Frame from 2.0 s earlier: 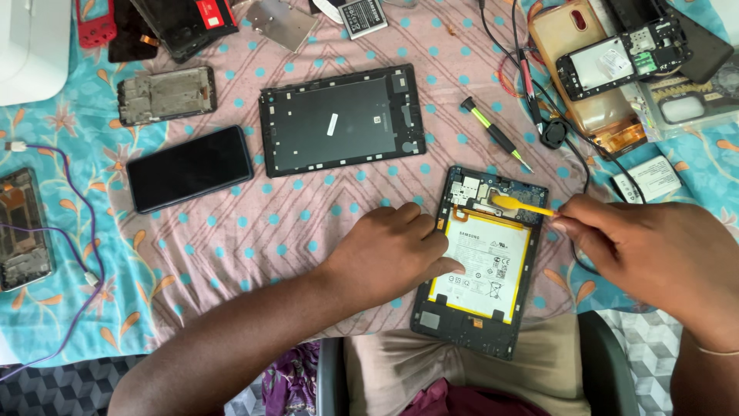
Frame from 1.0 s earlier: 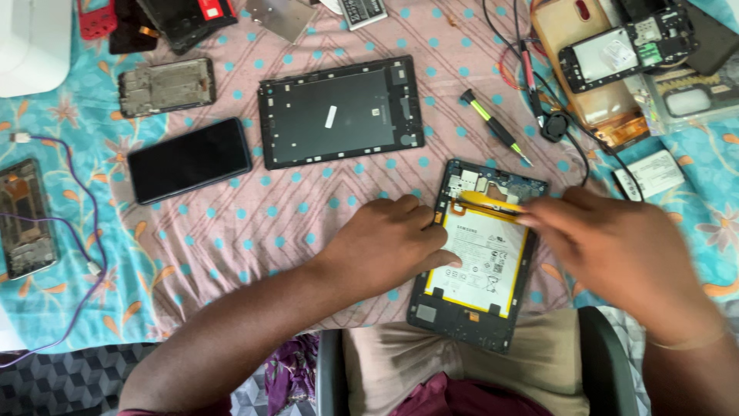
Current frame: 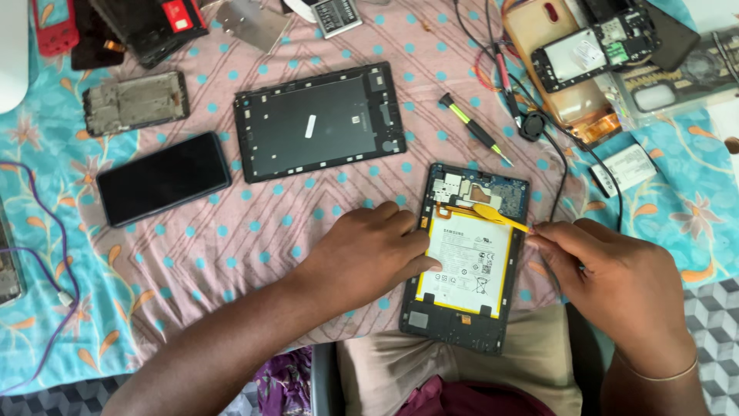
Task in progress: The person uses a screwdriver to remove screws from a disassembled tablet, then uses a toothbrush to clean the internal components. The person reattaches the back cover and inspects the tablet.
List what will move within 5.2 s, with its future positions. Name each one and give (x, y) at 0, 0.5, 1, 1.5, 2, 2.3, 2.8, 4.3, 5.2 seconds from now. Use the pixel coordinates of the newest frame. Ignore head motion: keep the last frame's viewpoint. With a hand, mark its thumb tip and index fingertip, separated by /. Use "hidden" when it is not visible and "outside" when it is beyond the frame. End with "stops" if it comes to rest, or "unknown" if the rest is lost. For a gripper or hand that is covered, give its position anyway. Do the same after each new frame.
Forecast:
yellow and purple toothbrush: (520, 226) (541, 242) (548, 203) (544, 193) (518, 187) (502, 189) (472, 190) (456, 303) (536, 335)
left hand: (432, 271)/(410, 253) (428, 279)/(411, 253) (430, 316)/(411, 244) (429, 314)/(408, 246) (429, 315)/(410, 248) (427, 315)/(409, 249) (425, 314)/(407, 248) (426, 258)/(378, 267) (433, 289)/(379, 260)
right hand: (551, 252)/(553, 240) (551, 254)/(562, 248) (558, 231)/(562, 231) (549, 216)/(559, 219) (520, 209)/(531, 215) (508, 210)/(518, 212) (481, 212)/(494, 215) (478, 323)/(482, 307) (551, 345)/(556, 337)

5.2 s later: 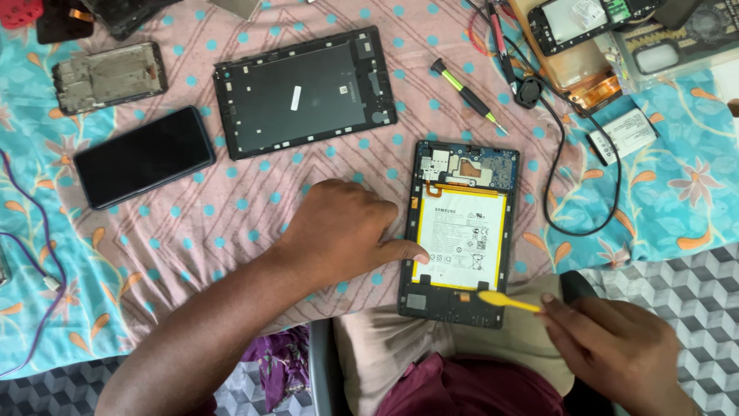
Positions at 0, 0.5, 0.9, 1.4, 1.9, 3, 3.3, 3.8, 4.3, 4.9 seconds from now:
yellow and purple toothbrush: (527, 306) (551, 244) (539, 199) (499, 174) (468, 165) (512, 195) (585, 146) (591, 169) stops
left hand: (422, 263)/(367, 235) (422, 259)/(369, 233) (423, 263)/(367, 233) (422, 266)/(366, 234) (419, 271)/(363, 240) (421, 256)/(368, 235) (431, 240)/(384, 227) (429, 229)/(383, 230) (423, 220)/(378, 230) (423, 222)/(382, 230)
right hand: (542, 316)/(546, 307) (571, 266)/(580, 256) (557, 213)/(564, 208) (516, 191)/(523, 182) (486, 183)/(490, 176) (531, 210)/(538, 200) (584, 157)/(599, 149) (469, 328)/(460, 247) (453, 310)/(457, 246) (452, 282)/(454, 236)

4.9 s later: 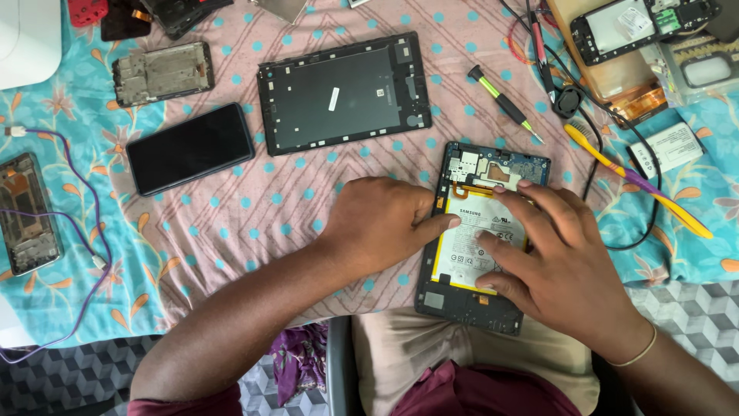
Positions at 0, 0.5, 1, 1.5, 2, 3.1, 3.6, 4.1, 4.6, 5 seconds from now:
Samsung tablet with cracked screen: (483, 238) (483, 239) (488, 239) (492, 241) (487, 244) (485, 240) (487, 237) (487, 241) (496, 273) (496, 273)
grey tablet back cover: (344, 94) (344, 94) (344, 94) (344, 94) (344, 94) (344, 94) (345, 91) (356, 73) (501, 160) (537, 222)
left hand: (455, 224)/(413, 230) (456, 229)/(430, 194) (454, 235)/(453, 187) (453, 218)/(452, 186) (447, 217)/(450, 186) (426, 168)/(420, 139) (348, 169)/(293, 43) (346, 148)/(303, 37) (460, 232)/(419, 108) (419, 173)/(411, 84)
right hand: (480, 286)/(485, 240) (481, 303)/(480, 243) (482, 292)/(482, 241) (497, 304)/(489, 278) (495, 333)/(485, 317) (478, 324)/(483, 314) (477, 324)/(481, 311) (479, 331)/(482, 310) (558, 206)/(565, 173) (578, 279)/(593, 274)

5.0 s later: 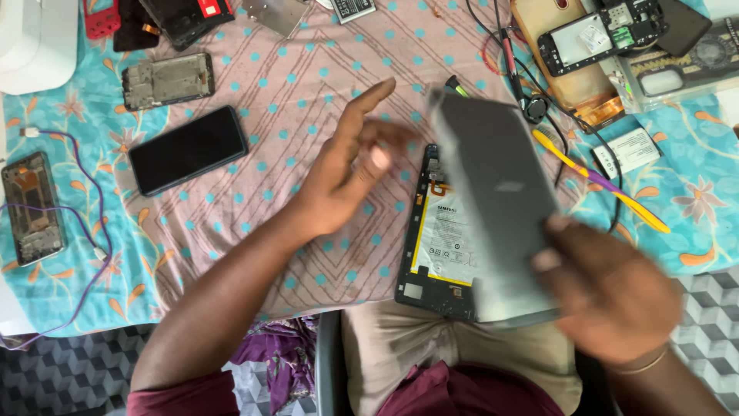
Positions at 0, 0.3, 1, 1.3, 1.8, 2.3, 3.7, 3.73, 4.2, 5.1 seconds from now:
Samsung tablet with cracked screen: (445, 235) (445, 235) (455, 240) (455, 238) (456, 236) (455, 235) (452, 241) (453, 243) (520, 243) (483, 205)
grey tablet back cover: (502, 208) (459, 243) (458, 235) (457, 235) (457, 233) (460, 231) (454, 229) (455, 231) (512, 208) (487, 180)
left hand: (390, 159)/(386, 86) (412, 185)/(419, 125) (426, 188)/(427, 137) (426, 186)/(426, 138) (428, 190)/(429, 139) (426, 245)/(428, 139) (408, 260)/(432, 152) (410, 258)/(433, 152) (405, 171)/(415, 150) (418, 186)/(412, 151)
right hand: (538, 257)/(548, 249) (479, 301)/(460, 289) (439, 325)/(454, 275) (438, 325)/(453, 275) (436, 320)/(448, 276) (435, 323)/(449, 274) (463, 299)/(443, 277) (472, 298)/(448, 278) (585, 264)/(576, 233) (562, 209)/(560, 194)

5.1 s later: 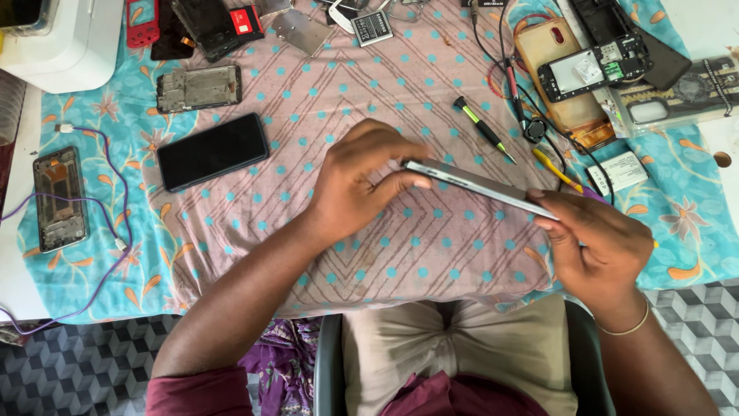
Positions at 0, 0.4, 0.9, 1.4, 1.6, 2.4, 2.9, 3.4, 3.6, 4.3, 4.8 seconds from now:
Samsung tablet with cracked screen: (485, 191) (474, 147) (443, 157) (442, 110) (450, 124) (433, 113) (430, 94) (423, 109) (421, 117) (419, 144) (420, 148)
grey tablet back cover: (485, 185) hidden hidden hidden hidden hidden hidden hidden hidden (419, 135) (420, 145)
left hand: (427, 184)/(424, 154) (387, 141)/(390, 147) (401, 154)/(392, 170) (409, 167)/(400, 195) (407, 166)/(398, 193) (372, 131)/(387, 165) (357, 124)/(368, 162) (338, 109)/(352, 109) (344, 101)/(356, 105) (378, 147)/(371, 133) (396, 160)/(384, 139)
right hand: (548, 214)/(547, 201) (557, 187)/(552, 169) (480, 146)/(476, 132) (484, 90)/(479, 96) (491, 83)/(481, 80) (510, 79)/(500, 68) (506, 95)/(518, 69) (504, 82)/(485, 61) (497, 94)/(486, 61) (463, 147)/(464, 125) (450, 155)/(455, 136)

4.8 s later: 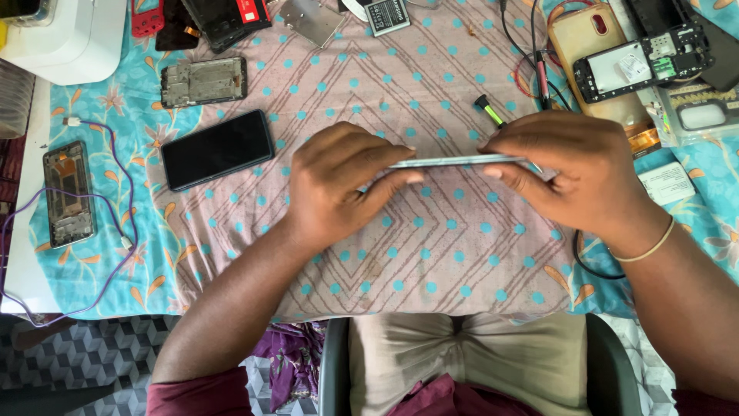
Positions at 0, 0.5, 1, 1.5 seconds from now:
Samsung tablet with cracked screen: (450, 163) (453, 173) (419, 172) (411, 160)
grey tablet back cover: (450, 159) (450, 163) (417, 161) (411, 157)
left hand: (422, 177)/(409, 153) (432, 190)/(429, 168) (399, 190)/(391, 136) (389, 217)/(402, 123)
right hand: (485, 171)/(493, 148) (476, 177)/(476, 160) (473, 187)/(458, 166) (448, 203)/(435, 135)

